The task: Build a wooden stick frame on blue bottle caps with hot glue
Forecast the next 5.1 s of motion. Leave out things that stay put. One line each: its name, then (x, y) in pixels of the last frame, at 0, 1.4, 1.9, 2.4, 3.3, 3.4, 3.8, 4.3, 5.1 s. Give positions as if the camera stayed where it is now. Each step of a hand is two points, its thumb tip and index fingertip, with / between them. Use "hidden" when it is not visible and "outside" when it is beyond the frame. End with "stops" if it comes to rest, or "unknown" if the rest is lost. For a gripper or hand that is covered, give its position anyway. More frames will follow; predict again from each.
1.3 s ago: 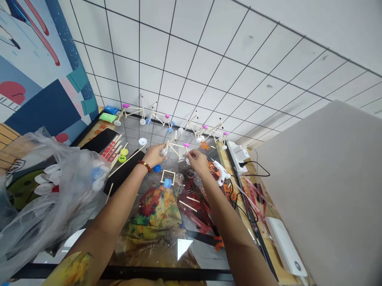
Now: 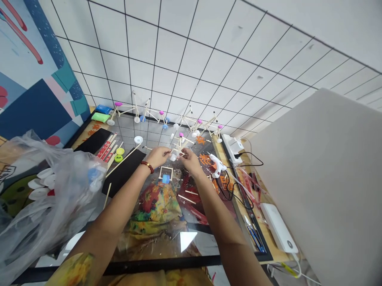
stick bicycle model with pink seat: (180, 146) (177, 147) (177, 148) (177, 148) (170, 144) stops
left hand: (170, 155)/(173, 153) (171, 160)/(172, 159) (168, 159)/(171, 151) (170, 157)/(171, 149) (161, 156)/(162, 140) (161, 156)/(161, 140) (159, 151)/(161, 139) (161, 154)/(161, 138) (162, 154)/(162, 139)
right hand: (178, 157)/(177, 152) (172, 163)/(173, 160) (178, 163)/(175, 156) (177, 159)/(176, 160) (183, 153)/(183, 147) (182, 153)/(182, 148) (183, 154)/(184, 152) (183, 156)/(184, 152) (180, 149)/(179, 142)

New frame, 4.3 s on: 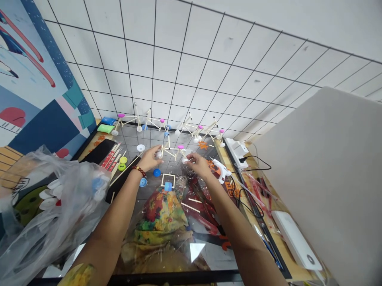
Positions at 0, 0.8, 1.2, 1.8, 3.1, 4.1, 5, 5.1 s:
left hand: (163, 162)/(162, 146) (164, 161)/(163, 147) (165, 162)/(164, 148) (162, 165)/(166, 151) (171, 167)/(173, 155) (172, 165)/(173, 151) stops
right hand: (185, 162)/(186, 159) (182, 155)/(181, 149) (179, 153)/(182, 146) (167, 149)/(166, 153) (171, 149)/(173, 156) stops

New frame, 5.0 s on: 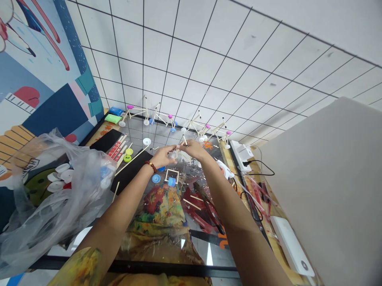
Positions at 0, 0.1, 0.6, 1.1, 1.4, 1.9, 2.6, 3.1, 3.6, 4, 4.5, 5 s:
stick bicycle model with pink seat: (182, 150) (182, 150) (185, 152) (186, 154) (186, 153) (185, 152) (181, 149) (178, 146) (173, 144) (182, 147) stops
left hand: (177, 162)/(179, 147) (177, 162)/(179, 147) (176, 161)/(176, 145) (174, 164)/(176, 143) (175, 160)/(176, 146) (175, 161)/(176, 147) (174, 160)/(175, 153) (169, 151)/(170, 151) (164, 149)/(165, 148) (173, 163)/(171, 148) (170, 154)/(171, 149) (170, 154)/(170, 149)
right hand: (178, 146)/(178, 150) (176, 146)/(178, 150) (188, 151)/(189, 143) unknown

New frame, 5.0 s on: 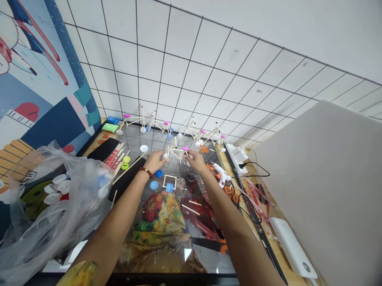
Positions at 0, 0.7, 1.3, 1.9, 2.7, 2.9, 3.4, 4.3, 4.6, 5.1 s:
stick bicycle model with pink seat: (177, 153) (167, 140) (162, 133) (158, 138) (160, 132) stops
square stick frame with blue caps: (169, 184) (169, 184) (169, 184) (169, 184) (169, 184) (169, 184) (169, 184) (170, 182) (175, 182) (177, 188)
left hand: (167, 160)/(167, 155) (158, 147)/(152, 136) (148, 141)/(142, 133) (146, 140)/(142, 133) (144, 140)/(140, 133) (144, 140)/(140, 133) (168, 156)/(167, 158) (168, 191)/(172, 183) (171, 193)/(177, 188) (177, 204)/(175, 186)
right hand: (184, 155)/(183, 155) (175, 141)/(174, 140) (168, 136)/(170, 134) (169, 143)/(169, 146) (171, 136)/(171, 137) (173, 137)/(174, 137) (198, 176)/(202, 186) (183, 188)/(180, 186) (178, 186)/(179, 186) (183, 193)/(183, 193)

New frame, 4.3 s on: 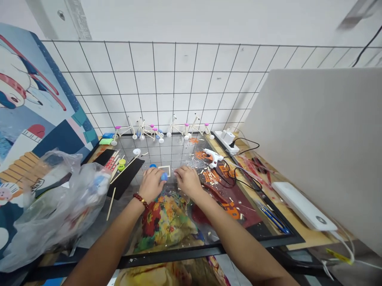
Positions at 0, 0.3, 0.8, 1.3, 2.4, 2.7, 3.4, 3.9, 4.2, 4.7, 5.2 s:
square stick frame with blue caps: (164, 172) (168, 171) (170, 173) (167, 171) (157, 172) (161, 178) (165, 188) (163, 192) (164, 191) (161, 191) (161, 191)
short wooden stick: hidden hidden hidden hidden (188, 185) (187, 183) (175, 183) (172, 177) (170, 177) (164, 179) (156, 177)
left hand: (163, 180)/(166, 172) (165, 180)/(169, 173) (170, 185)/(168, 172) (169, 182)/(166, 174) (162, 176)/(157, 168) (163, 180)/(158, 168) (172, 186)/(169, 179) (168, 179)/(168, 180) (166, 180)/(167, 182) (160, 174)/(159, 174) (159, 171)/(160, 169)
right hand: (175, 173)/(174, 173) (170, 172)/(172, 173) (173, 173)/(174, 175) (168, 181)/(172, 179) (192, 182)/(190, 186) (190, 184)/(189, 186) (179, 169)/(180, 166) (176, 171)/(179, 170) (173, 175)/(176, 173) (167, 183)/(170, 183) (183, 193)/(185, 192)

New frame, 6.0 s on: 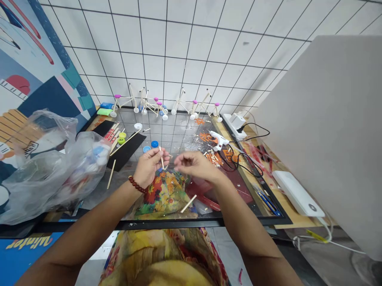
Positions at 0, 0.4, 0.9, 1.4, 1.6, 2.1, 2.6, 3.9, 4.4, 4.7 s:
short wooden stick: (162, 158) (146, 148) (167, 162) (173, 174) (176, 171) (173, 164) (173, 167) (177, 170) (175, 167) (174, 165)
short wooden stick: (189, 203) (197, 201) (171, 161) (174, 174) (178, 171) (174, 164) (174, 167) (179, 170) (177, 167) (175, 165)
left hand: (167, 151)/(166, 152) (150, 139)/(148, 139) (174, 157)/(174, 159) (182, 166)/(180, 169) (184, 170)/(183, 171) (181, 164)/(179, 166) (183, 168)/(181, 169) (185, 171)/(184, 173) (183, 166)/(179, 172) (181, 167)/(176, 173)
right hand: (175, 173)/(175, 168) (204, 199)/(203, 203) (169, 165)/(169, 151) (175, 161)/(174, 160) (176, 161)/(175, 157) (169, 180)/(171, 148) (173, 185)/(169, 153) (175, 165)/(170, 164) (175, 161)/(172, 161) (177, 164)/(171, 158)

